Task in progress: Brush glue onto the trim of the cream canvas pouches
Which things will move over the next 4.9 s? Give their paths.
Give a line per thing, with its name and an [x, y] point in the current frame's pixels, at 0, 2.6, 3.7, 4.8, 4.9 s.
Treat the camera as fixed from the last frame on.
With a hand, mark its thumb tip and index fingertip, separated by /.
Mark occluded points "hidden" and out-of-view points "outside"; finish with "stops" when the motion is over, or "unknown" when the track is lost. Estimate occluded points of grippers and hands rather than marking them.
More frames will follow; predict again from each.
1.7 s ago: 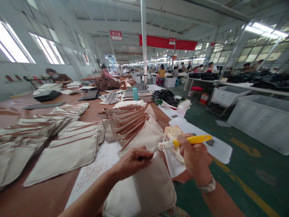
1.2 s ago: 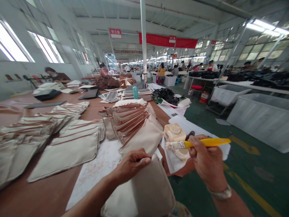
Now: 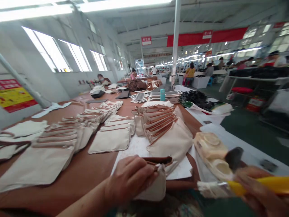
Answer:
yellow-handled glue brush: hidden [286, 187] outside outside outside
cream canvas pouch: [151, 180] [112, 142] stops
cream canvas pouch: [172, 143] [178, 146] [200, 189] [159, 140] [155, 142]
left hand: [151, 174]/[151, 173] [182, 126]/[176, 117] [197, 161]/[188, 135] [209, 203]/[236, 210] [204, 200]/[223, 206]

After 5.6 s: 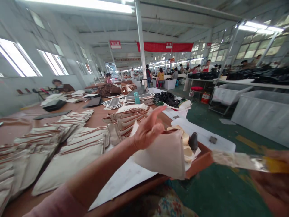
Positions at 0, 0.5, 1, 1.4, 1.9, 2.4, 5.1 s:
yellow-handled glue brush: hidden hidden [204, 167] [181, 155] [177, 157] [178, 159] hidden
cream canvas pouch: [162, 154] [134, 183] [140, 181] [140, 188] [144, 191] [147, 194] [69, 171]
left hand: [163, 129]/[165, 112] [130, 135]/[130, 134] [152, 158]/[151, 154] [153, 165]/[152, 149] [155, 167]/[151, 147] [155, 176]/[154, 159] [154, 123]/[151, 119]

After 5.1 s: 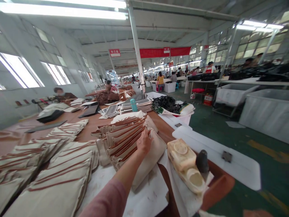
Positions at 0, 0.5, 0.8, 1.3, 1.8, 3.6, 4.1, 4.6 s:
yellow-handled glue brush: hidden [248, 209] outside outside outside hidden [258, 210] [224, 189]
cream canvas pouch: [149, 156] outside outside outside outside outside outside outside
left hand: [152, 138]/[148, 132] [153, 183]/[154, 149] outside/[153, 175] outside/[148, 177] outside outside/[155, 190] [113, 162]/[122, 165] [122, 191]/[120, 177]

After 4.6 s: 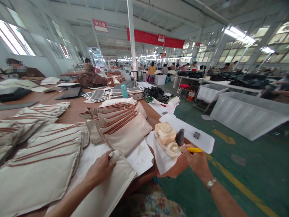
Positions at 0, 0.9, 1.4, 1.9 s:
yellow-handled glue brush: [191, 149] [191, 163] [183, 163] [197, 160]
cream canvas pouch: [108, 187] [128, 194] [136, 199] [129, 199]
left hand: [114, 161]/[112, 151] [136, 167]/[133, 149] [143, 176]/[140, 154] [140, 180]/[143, 166]
right hand: [182, 149]/[181, 150] [185, 158]/[185, 159] [173, 158]/[172, 161] [190, 154]/[188, 157]

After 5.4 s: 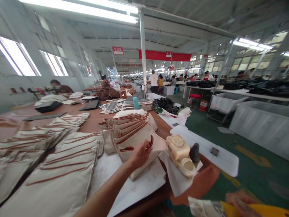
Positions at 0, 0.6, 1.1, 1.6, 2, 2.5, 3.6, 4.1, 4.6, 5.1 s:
yellow-handled glue brush: hidden hidden [246, 187] [217, 175] [227, 182] [254, 194] hidden hidden hidden [188, 164]
cream canvas pouch: [145, 156] [140, 159] [149, 159] [170, 195] [174, 199] [135, 194] [164, 157] [129, 187] [132, 183] [145, 207]
left hand: [149, 149]/[149, 151] [157, 142]/[155, 140] [155, 144]/[155, 146] [168, 173]/[172, 169] [170, 176]/[173, 174] [171, 199]/[176, 199] [159, 136]/[154, 135] [108, 166]/[112, 162] [141, 156]/[139, 158] [153, 172]/[149, 180]

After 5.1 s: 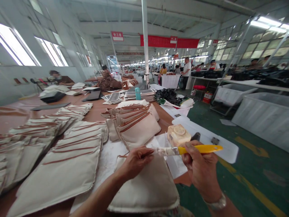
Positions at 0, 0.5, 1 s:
yellow-handled glue brush: [189, 149] [188, 156] [203, 164]
cream canvas pouch: [147, 184] [148, 187] [127, 157]
left hand: [154, 156]/[150, 163] [156, 163]/[158, 168] [160, 188]/[162, 181]
right hand: [184, 145]/[185, 150] [187, 150]/[186, 154] [197, 158]/[196, 164]

